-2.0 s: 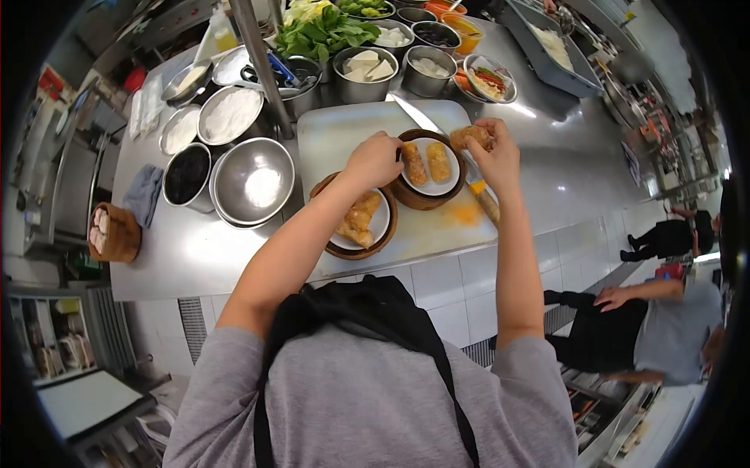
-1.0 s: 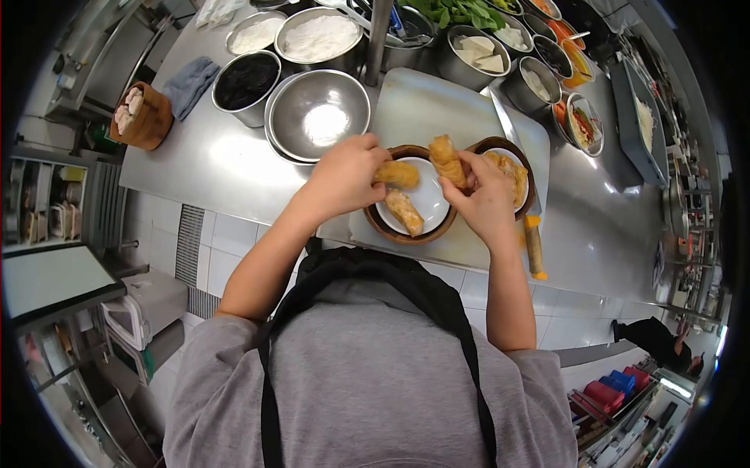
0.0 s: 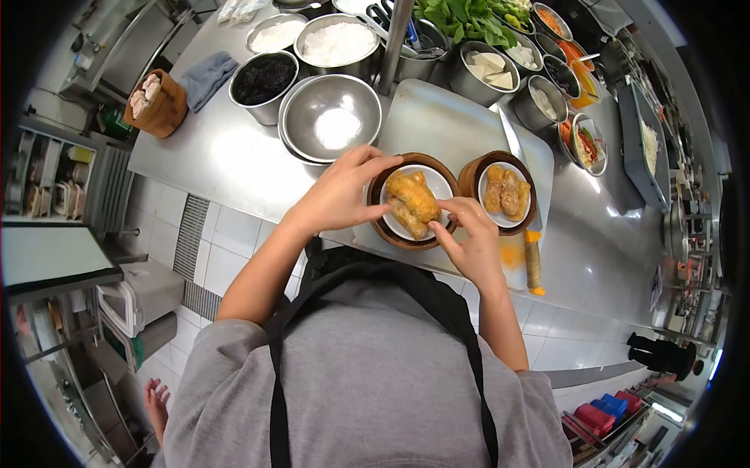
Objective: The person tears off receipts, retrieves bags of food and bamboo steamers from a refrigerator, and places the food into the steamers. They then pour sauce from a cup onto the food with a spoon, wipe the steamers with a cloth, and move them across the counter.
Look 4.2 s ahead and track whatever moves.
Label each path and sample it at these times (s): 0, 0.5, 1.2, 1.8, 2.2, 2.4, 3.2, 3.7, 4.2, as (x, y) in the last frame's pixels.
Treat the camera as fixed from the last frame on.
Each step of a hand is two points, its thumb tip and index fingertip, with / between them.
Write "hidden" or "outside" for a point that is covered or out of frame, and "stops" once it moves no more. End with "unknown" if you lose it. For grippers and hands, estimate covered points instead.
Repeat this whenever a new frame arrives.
white cup of brown sauce: hidden hidden hidden hidden (211, 156) (211, 156) (231, 245) (309, 264) (382, 215)
metal spoon: hidden hidden hidden hidden (237, 141) (237, 141) (263, 222) (372, 256) (444, 205)
left hand: (390, 209)/(402, 164) (414, 230)/(414, 166) (377, 184)/(374, 172) (234, 300)/(234, 286) (233, 366)/(235, 364) (250, 362)/(252, 361) (187, 270)/(199, 267) (238, 315)/(259, 301) (328, 263)/(350, 254)
right hand: (435, 224)/(441, 202) (423, 215)/(434, 191) (522, 228)/(533, 222) (231, 274)/(230, 271) (211, 195)/(220, 196) (219, 152)/(231, 151) (216, 254)/(220, 256) (286, 349)/(281, 338) (496, 247)/(466, 251)

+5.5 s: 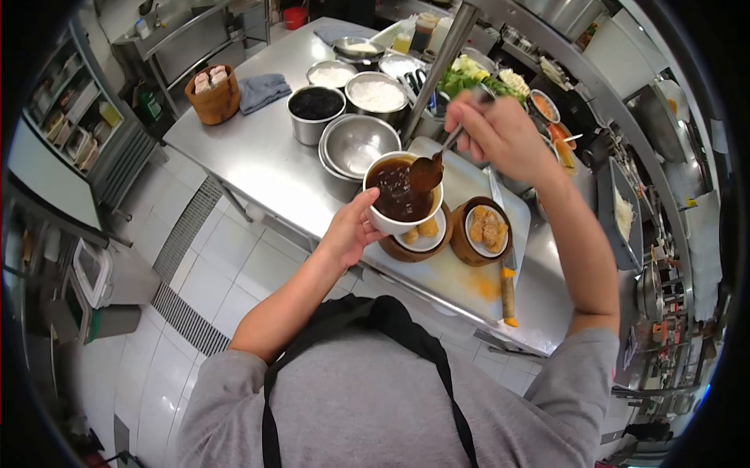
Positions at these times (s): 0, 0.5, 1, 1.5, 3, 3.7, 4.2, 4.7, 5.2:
white cup of brown sauce: (402, 192) (396, 192) (394, 184) (406, 186) (343, 189) (381, 187) (401, 186) (373, 178) (377, 164)
metal spoon: (451, 139) (449, 195) (460, 153) (463, 129) (468, 170) (481, 191) (444, 199) (475, 186) (471, 203)
left hand: (371, 189)/(381, 194) (374, 193)/(381, 193) (368, 185)/(374, 187) (380, 185)/(389, 191) (317, 196)/(330, 196) (361, 188)/(364, 189) (383, 185)/(388, 189) (354, 180)/(362, 183) (355, 164)/(367, 172)
right hand: (454, 110)/(456, 134) (489, 185)/(472, 191) (529, 150)/(509, 153) (536, 126)/(517, 131) (481, 155)/(481, 168) (539, 197)/(523, 199) (500, 197)/(483, 200) (537, 188)/(521, 190) (513, 193)/(500, 201)

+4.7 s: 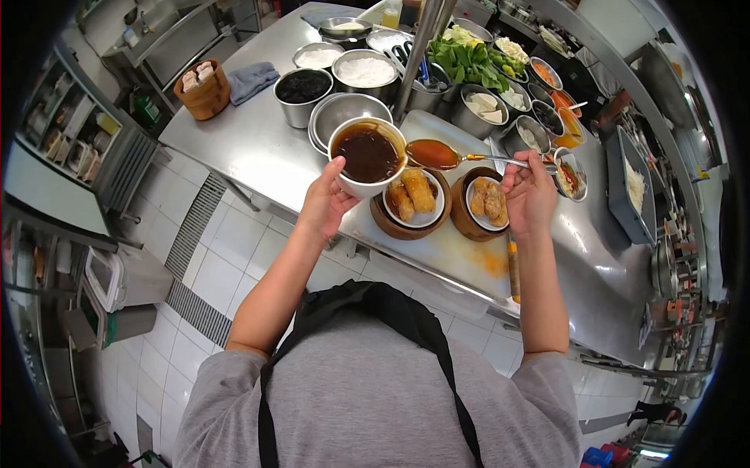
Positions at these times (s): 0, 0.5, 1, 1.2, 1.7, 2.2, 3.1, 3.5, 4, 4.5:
white cup of brown sauce: (367, 156) (371, 142) (377, 142) (383, 140) (419, 145) (493, 177) (477, 143) stops
metal spoon: (476, 157) (473, 175) (480, 189) (478, 192) (495, 136) (526, 190) (551, 200) (564, 198) (553, 212) (557, 213)
left hand: (337, 158)/(350, 161) (335, 141)/(353, 149) (344, 141)/(360, 147) (349, 137)/(367, 150) (388, 139)/(395, 146) (470, 164)/(472, 173) (461, 132)/(454, 141) (463, 136)/(457, 146) stops
right hand: (536, 154)/(519, 156) (507, 159)/(494, 169) (531, 191)/(514, 193) (526, 197)/(510, 197) (545, 138)/(525, 138) (569, 197)/(554, 196) (588, 204)/(575, 203) (583, 194)/(572, 196) (583, 218)/(571, 215) (588, 220)/(573, 218)

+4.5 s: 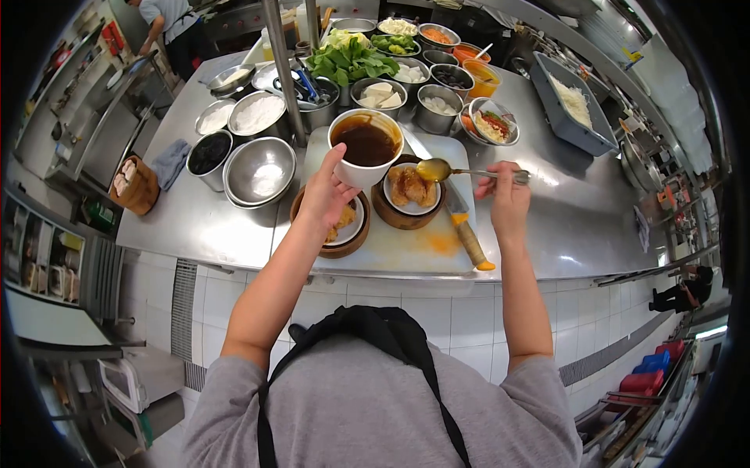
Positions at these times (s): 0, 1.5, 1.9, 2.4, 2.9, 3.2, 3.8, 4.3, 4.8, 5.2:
white cup of brown sauce: (364, 146) (354, 135) (364, 138) (365, 140) (367, 142) (365, 142) (369, 145) (267, 173) (176, 306) (193, 261)
metal spoon: (471, 172) (463, 171) (462, 160) (465, 178) (472, 163) (450, 190) (480, 168) (311, 141) (184, 287) (205, 257)
left hand: (339, 147)/(347, 155) (330, 136)/(337, 144) (338, 135)/(347, 147) (338, 139)/(347, 146) (340, 140)/(350, 151) (338, 142)/(348, 151) (342, 143)/(353, 152) (240, 193)/(266, 186) (163, 322)/(176, 313) (187, 362)/(195, 362)
right hand: (508, 164)/(493, 168) (504, 156)/(489, 163) (484, 143)/(476, 156) (508, 173)/(493, 177) (500, 157)/(489, 162) (454, 200)/(457, 199) (516, 165)/(501, 166) (305, 138)/(314, 138) (186, 295)/(190, 301) (197, 261)/(201, 257)

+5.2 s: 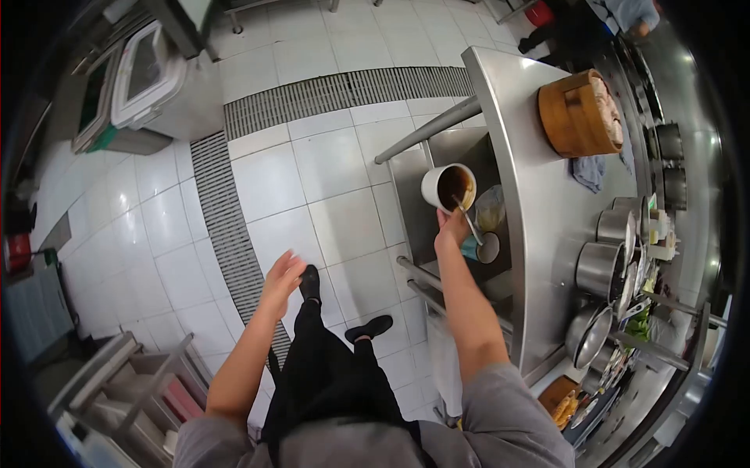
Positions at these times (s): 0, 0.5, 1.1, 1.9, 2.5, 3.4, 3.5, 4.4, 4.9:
small white dish: (567, 408) (567, 408) (567, 408) (561, 408) (559, 409) (560, 406) (560, 406) (556, 401) (579, 390)
golden tofu skin roll: (560, 405) (560, 405) (560, 405) (560, 405) (560, 405) (560, 405) (560, 405) (562, 403) (590, 396)
left hand: (300, 264)/(292, 254) (310, 261)/(303, 252) (571, 411)/(577, 403) (571, 389)/(569, 384) (570, 388)/(573, 376) (570, 384)/(577, 372) (569, 385)/(576, 373) (567, 391)/(568, 385) (594, 381)/(592, 371)
right hand: (458, 206)/(458, 201) (445, 205)/(444, 203) (541, 445)/(542, 445) (551, 427)/(559, 428) (558, 426)/(567, 423) (558, 426)/(567, 422) (559, 427)/(568, 424) (555, 444)/(558, 442) (640, 368)/(647, 361)

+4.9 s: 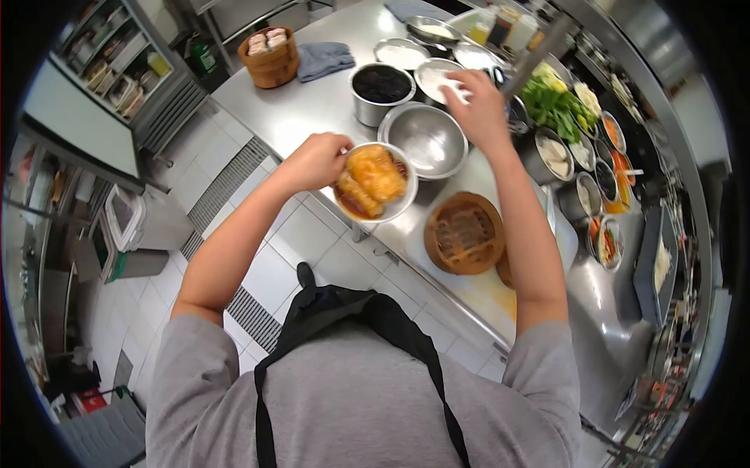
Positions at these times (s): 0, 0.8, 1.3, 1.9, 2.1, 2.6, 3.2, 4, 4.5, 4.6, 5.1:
blue-gray cloth: (325, 60) (319, 69) (316, 118) (337, 81) (466, 167) (454, 226) (511, 303) (528, 330) (522, 341) (524, 346) (526, 304)
small white dish: (375, 183) (229, 156) (247, 129) (257, 122) (261, 123) (301, 125) (454, 214) (461, 234) stops
bamboo steamer: (530, 255) (530, 255) (530, 255) (530, 255) (530, 255) (530, 255) (530, 255) (530, 255) (530, 256) (535, 253) (530, 206)
golden tofu skin roll: (539, 256) (539, 256) (539, 256) (539, 256) (539, 256) (539, 256) (539, 256) (539, 256) (539, 256) (539, 256) (541, 200)
golden tofu skin roll: (377, 173) (230, 148) (248, 121) (259, 116) (263, 115) (305, 117) (462, 208) (468, 235) stops
left hand: (342, 157)/(350, 154) (205, 141)/(211, 137) (230, 109)/(236, 111) (242, 101)/(248, 102) (249, 100)/(255, 103) (289, 93)/(297, 95) (448, 171)/(454, 177) (477, 205)/(473, 201) (527, 231)/(513, 228) (530, 225)/(515, 223) (513, 159)/(500, 165)
right hand: (445, 92)/(449, 79) (302, 82)/(313, 74) (302, 132)/(314, 115) (342, 86)/(355, 76) (446, 183)/(463, 157) (430, 242)/(449, 246) (512, 314)/(527, 302) (527, 345)/(540, 337) (520, 356)/(532, 350) (520, 358)/(532, 353) (503, 295)/(532, 275)

